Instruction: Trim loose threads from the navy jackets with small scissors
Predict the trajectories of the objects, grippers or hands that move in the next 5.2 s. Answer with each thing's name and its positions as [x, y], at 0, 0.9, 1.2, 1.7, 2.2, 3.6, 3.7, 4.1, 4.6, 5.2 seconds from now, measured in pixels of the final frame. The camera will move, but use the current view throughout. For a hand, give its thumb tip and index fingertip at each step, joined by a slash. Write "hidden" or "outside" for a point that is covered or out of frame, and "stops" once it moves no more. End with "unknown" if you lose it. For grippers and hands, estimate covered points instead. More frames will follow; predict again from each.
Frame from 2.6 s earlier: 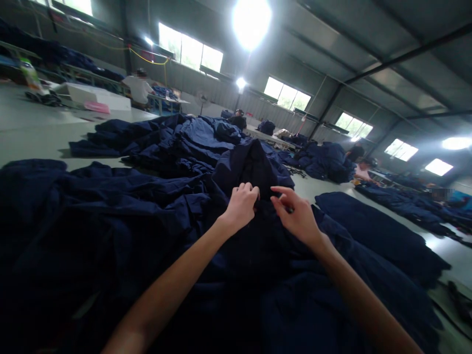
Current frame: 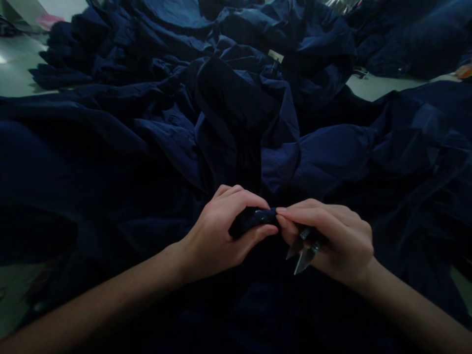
navy hooded zip jacket: [265, 265] [263, 259] [260, 254] [257, 254] [259, 255] [264, 271] [264, 272] [261, 265] [260, 262] [262, 261]
small black thread scissors: [307, 248] [322, 235] [301, 220] [291, 218] [286, 218] [311, 236] [305, 244] [305, 235] [295, 217] [295, 216]
left hand: [273, 227]/[268, 216] [271, 223]/[268, 214] [266, 219]/[266, 213] [264, 217]/[267, 215] [264, 219]/[270, 217] [282, 246]/[273, 214] [284, 248]/[276, 216] [275, 230]/[274, 223] [284, 249]/[267, 218] [285, 257]/[269, 220]
right hand: [285, 226]/[273, 221] [284, 214]/[287, 208] [307, 235]/[291, 200] [281, 224]/[283, 211] [278, 224]/[278, 212] [284, 224]/[281, 222] [283, 229]/[282, 228] [290, 244]/[283, 216] [291, 219]/[276, 203] [290, 218]/[275, 205]

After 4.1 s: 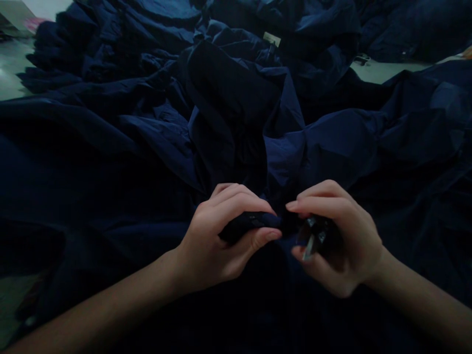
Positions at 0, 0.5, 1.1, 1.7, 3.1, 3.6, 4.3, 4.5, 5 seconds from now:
small black thread scissors: [315, 236] [301, 214] [302, 214] [301, 215] [298, 217] [308, 225] [326, 216] [328, 213] [322, 213]
left hand: [279, 230]/[278, 222] [291, 253]/[270, 217] [293, 262]/[273, 219] [292, 254]/[275, 217] [292, 249]/[276, 218] [292, 264]/[270, 206] [276, 212]/[260, 240] [276, 222]/[264, 242] [280, 241]/[287, 245]
right hand: [297, 246]/[288, 215] [297, 217]/[279, 200] [296, 215]/[279, 202] [295, 216]/[278, 202] [299, 215]/[279, 212] [283, 238]/[280, 212] [294, 209]/[307, 225] [296, 204]/[308, 221] [289, 208]/[299, 219]

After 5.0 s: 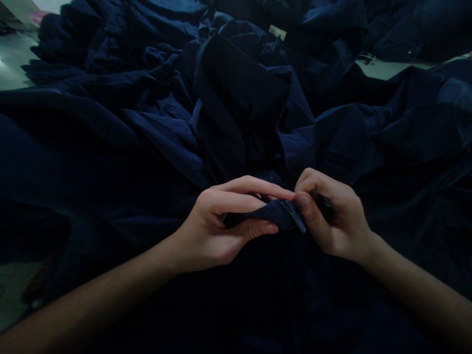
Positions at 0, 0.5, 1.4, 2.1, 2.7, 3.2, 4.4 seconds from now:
navy hooded zip jacket: [269, 258] [269, 258] [269, 256] [268, 267] [267, 270] [269, 265] [270, 262]
small black thread scissors: [324, 205] [327, 239] [314, 201] [323, 212] [317, 225] [331, 208] [347, 218]
left hand: [282, 230]/[290, 233] [280, 225]/[279, 220] [268, 212]/[271, 212] [279, 229]/[276, 231] [286, 228]/[275, 231] [293, 239]/[277, 241] [293, 232]/[290, 218]
right hand: [291, 200]/[301, 211] [289, 224]/[291, 212] [295, 207]/[283, 185] [284, 211]/[300, 216] [279, 222]/[289, 220] [289, 199]/[301, 213] [305, 222]/[306, 203]

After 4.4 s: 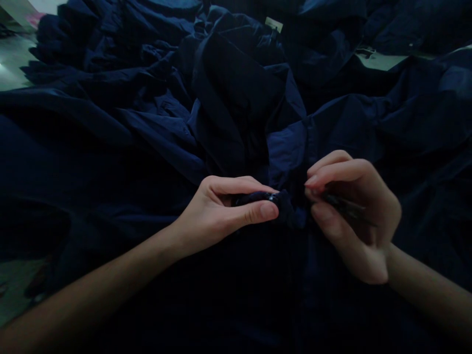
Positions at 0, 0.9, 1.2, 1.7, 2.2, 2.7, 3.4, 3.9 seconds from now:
navy hooded zip jacket: [267, 254] [268, 251] [268, 251] [266, 250] [264, 246] stops
small black thread scissors: [345, 207] [322, 227] [316, 230] [347, 222] [303, 196] [294, 197] [293, 196] [321, 171]
left hand: [290, 223]/[287, 209] [288, 223]/[275, 212] [293, 226]/[279, 207] [285, 214]/[268, 209] [282, 198]/[272, 200] [281, 200]/[273, 198] [282, 205]/[276, 200] [284, 204]/[265, 208]
right hand: [303, 213]/[303, 194] [283, 210]/[283, 202] [293, 208]/[287, 212] [296, 209]/[310, 194] [294, 209]/[283, 188] [290, 204]/[277, 186] [288, 198]/[277, 187] [313, 185]/[301, 166]

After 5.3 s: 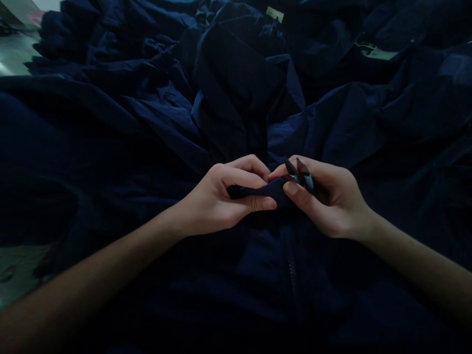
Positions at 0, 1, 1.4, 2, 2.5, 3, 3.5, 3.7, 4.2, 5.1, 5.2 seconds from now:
navy hooded zip jacket: [267, 244] [268, 242] [267, 239] [267, 236] stops
small black thread scissors: [301, 175] [323, 194] [315, 206] [332, 167] [296, 185] [296, 185] [294, 184] [301, 181] [292, 183] [289, 185] [289, 185]
left hand: [282, 205]/[275, 210] [282, 210]/[278, 199] [277, 196]/[272, 199] [275, 201]/[274, 198] [275, 199]/[275, 196] [276, 201]/[278, 195] [278, 203]/[278, 198] [279, 203]/[279, 197] [277, 205]/[284, 207] [283, 210]/[283, 207] [282, 208]/[283, 206]
right hand: [280, 191]/[271, 188] [283, 203]/[287, 190] [285, 195]/[280, 195] [307, 182]/[301, 169] [290, 192]/[278, 171] [290, 191]/[278, 173] [288, 192]/[277, 180] [292, 185]/[279, 177] [285, 191]/[269, 174] [283, 191]/[267, 182] [283, 190]/[267, 181]

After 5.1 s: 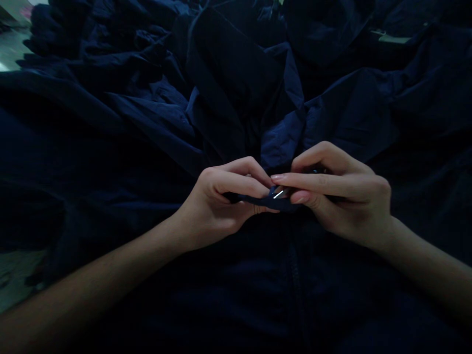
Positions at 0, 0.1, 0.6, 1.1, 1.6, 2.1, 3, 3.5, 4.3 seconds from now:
navy hooded zip jacket: [269, 244] [269, 244] [268, 242] [270, 246] [271, 247] [271, 249] [271, 246] [268, 247] [262, 162]
small black thread scissors: [294, 189] [294, 189] [293, 188] [303, 182] [317, 173] [321, 179] [328, 201] [370, 179] hidden
left hand: [287, 217]/[287, 213] [285, 215]/[287, 213] [279, 210]/[287, 212] [277, 210]/[286, 211] [267, 189]/[274, 193] [285, 209]/[281, 190] [269, 196]/[268, 194] [238, 142]/[249, 117] outside
right hand: [286, 195]/[268, 185] [287, 194]/[268, 185] [287, 194]/[268, 185] [297, 183]/[280, 175] [292, 196]/[288, 165] [288, 178]/[282, 178] [303, 207]/[270, 174] [340, 181]/[341, 162] unknown

